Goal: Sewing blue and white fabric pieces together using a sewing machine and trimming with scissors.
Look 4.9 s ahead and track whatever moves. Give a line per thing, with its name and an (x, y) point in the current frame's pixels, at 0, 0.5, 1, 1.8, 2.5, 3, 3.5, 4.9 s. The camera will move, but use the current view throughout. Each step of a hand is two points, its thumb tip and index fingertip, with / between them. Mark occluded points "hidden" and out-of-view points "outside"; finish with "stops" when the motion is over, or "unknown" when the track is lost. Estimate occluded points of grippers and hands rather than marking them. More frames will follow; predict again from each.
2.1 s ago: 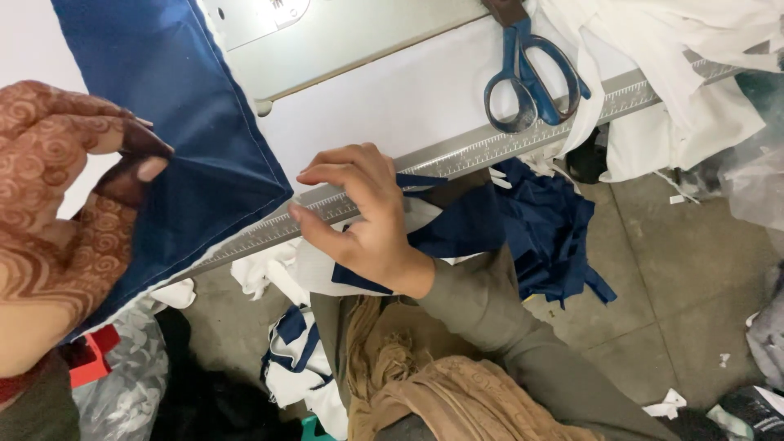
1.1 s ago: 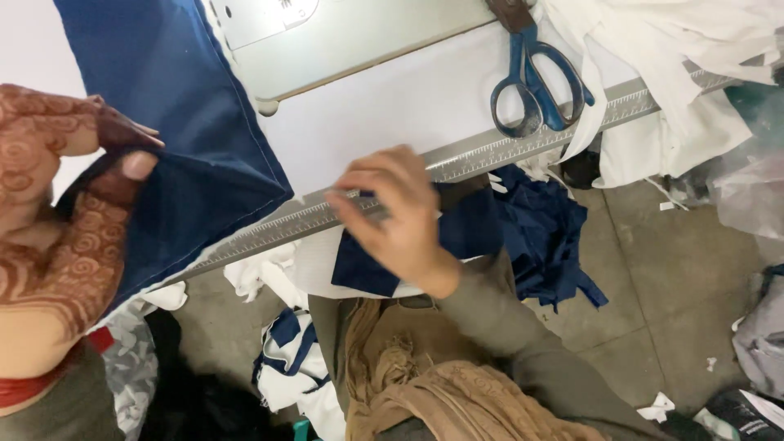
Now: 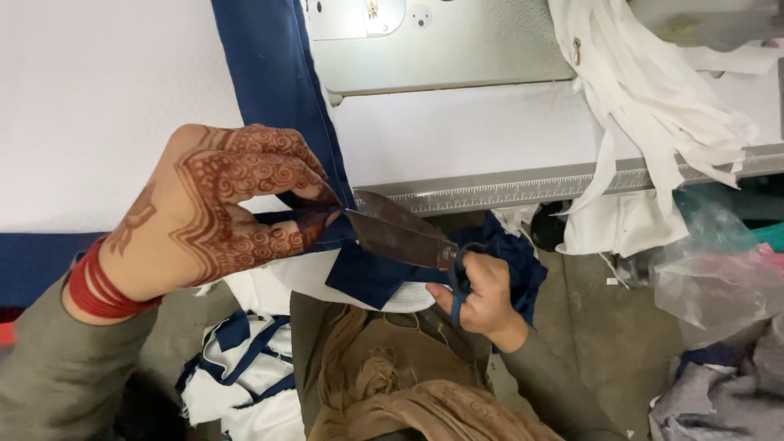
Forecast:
blue-handled tailor scissors: (439, 254) (428, 246) (434, 245) (576, 173) stops
white quilted fabric panel with blue border: (141, 104) (132, 120) (131, 124) (143, 141) (248, 162) (222, 156) (257, 190) (267, 176)
left hand: (320, 238)/(316, 196) (312, 240)/(307, 195) (317, 232)/(308, 201) (86, 228)/outside (183, 140)/(178, 84) (343, 257)/(326, 234) (360, 308)/(356, 292) (337, 280)/(312, 218)
right hand: (427, 288)/(445, 267) (426, 269)/(462, 269) (429, 263)/(458, 265) (501, 158)/(509, 132) (287, 390)/(283, 373) (388, 272)/(384, 271) (371, 277)/(363, 258) (386, 261)/(390, 227)

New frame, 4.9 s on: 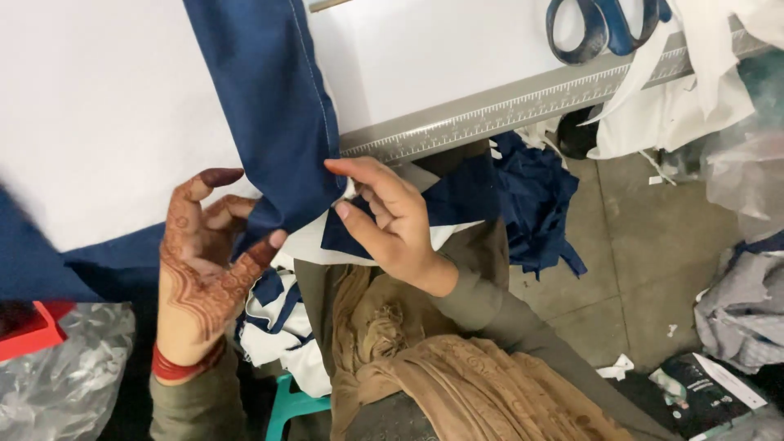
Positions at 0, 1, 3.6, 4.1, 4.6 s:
white quilted fabric panel with blue border: (135, 135) (166, 61) (126, 24) (81, 18) (35, 36)
left hand: (281, 243)/(228, 175) (223, 196)/(203, 170) unknown
right hand: (343, 208)/(334, 166) (332, 190)/(341, 171) (342, 198)/(361, 155) (306, 187)/(330, 177) (261, 184)/(284, 161)

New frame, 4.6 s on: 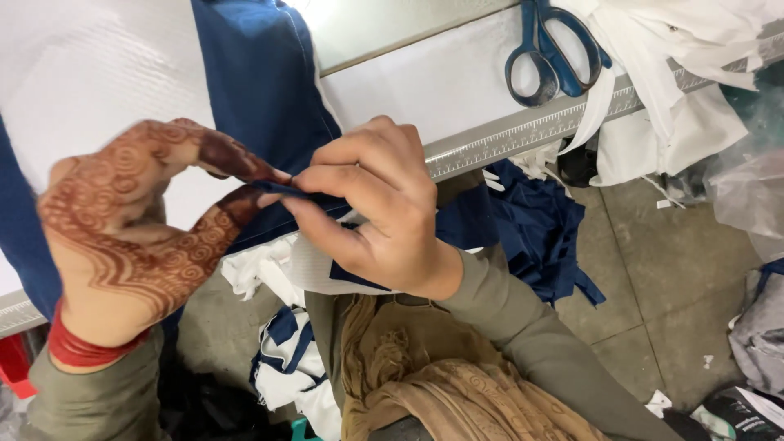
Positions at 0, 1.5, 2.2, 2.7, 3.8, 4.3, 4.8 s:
blue-handled tailor scissors: (539, 22) (448, 231) (442, 225) (443, 227) outside stops
white quilted fabric panel with blue border: (147, 98) (51, 169) (63, 175) (59, 173) hidden hidden outside
left hand: (266, 204)/(214, 131) (267, 208)/(251, 182) (269, 212)/(256, 163) (273, 218)/(260, 157) unknown
right hand: (289, 202)/(307, 182) (454, 277)/(480, 251) (459, 269)/(488, 241) (453, 268)/(478, 248) (325, 89)/(332, 70) (276, 336)/(266, 317) (346, 365)/(340, 337)

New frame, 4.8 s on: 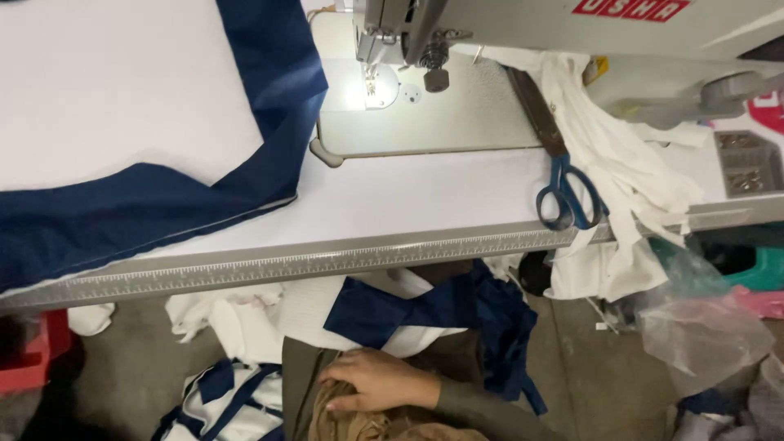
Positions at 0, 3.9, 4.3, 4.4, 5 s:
white quilted fabric panel with blue border: (135, 116) (289, 75) (264, 78) (275, 75) (296, 64)
right hand: (328, 411)/(320, 384) (325, 191)/(349, 170) (341, 205)/(358, 200) (342, 207)/(361, 189) (340, 189)/(353, 181)

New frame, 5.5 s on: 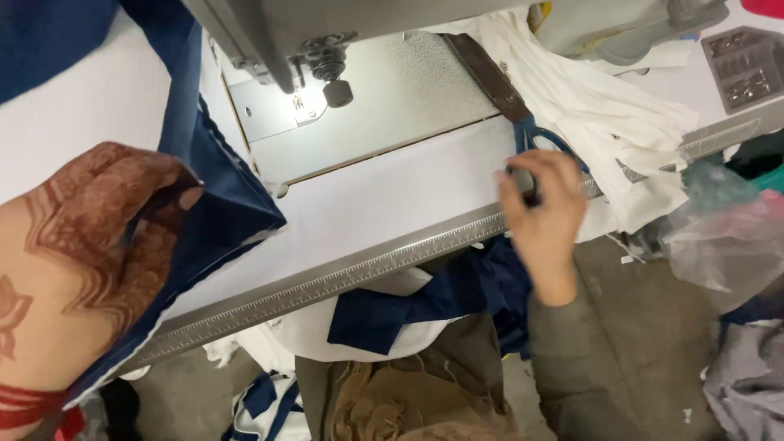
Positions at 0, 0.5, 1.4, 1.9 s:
blue-handled tailor scissors: (517, 113) (485, 173) (387, 255) (396, 250)
white quilted fabric panel with blue border: (98, 123) outside outside outside
left hand: (161, 207)/(173, 175) (199, 215)/(195, 170) (215, 233)/(177, 159) (208, 227)/(177, 155)
right hand: (493, 180)/(506, 164) (504, 234)/(514, 215) (411, 274)/(441, 266) (416, 265)/(450, 273)

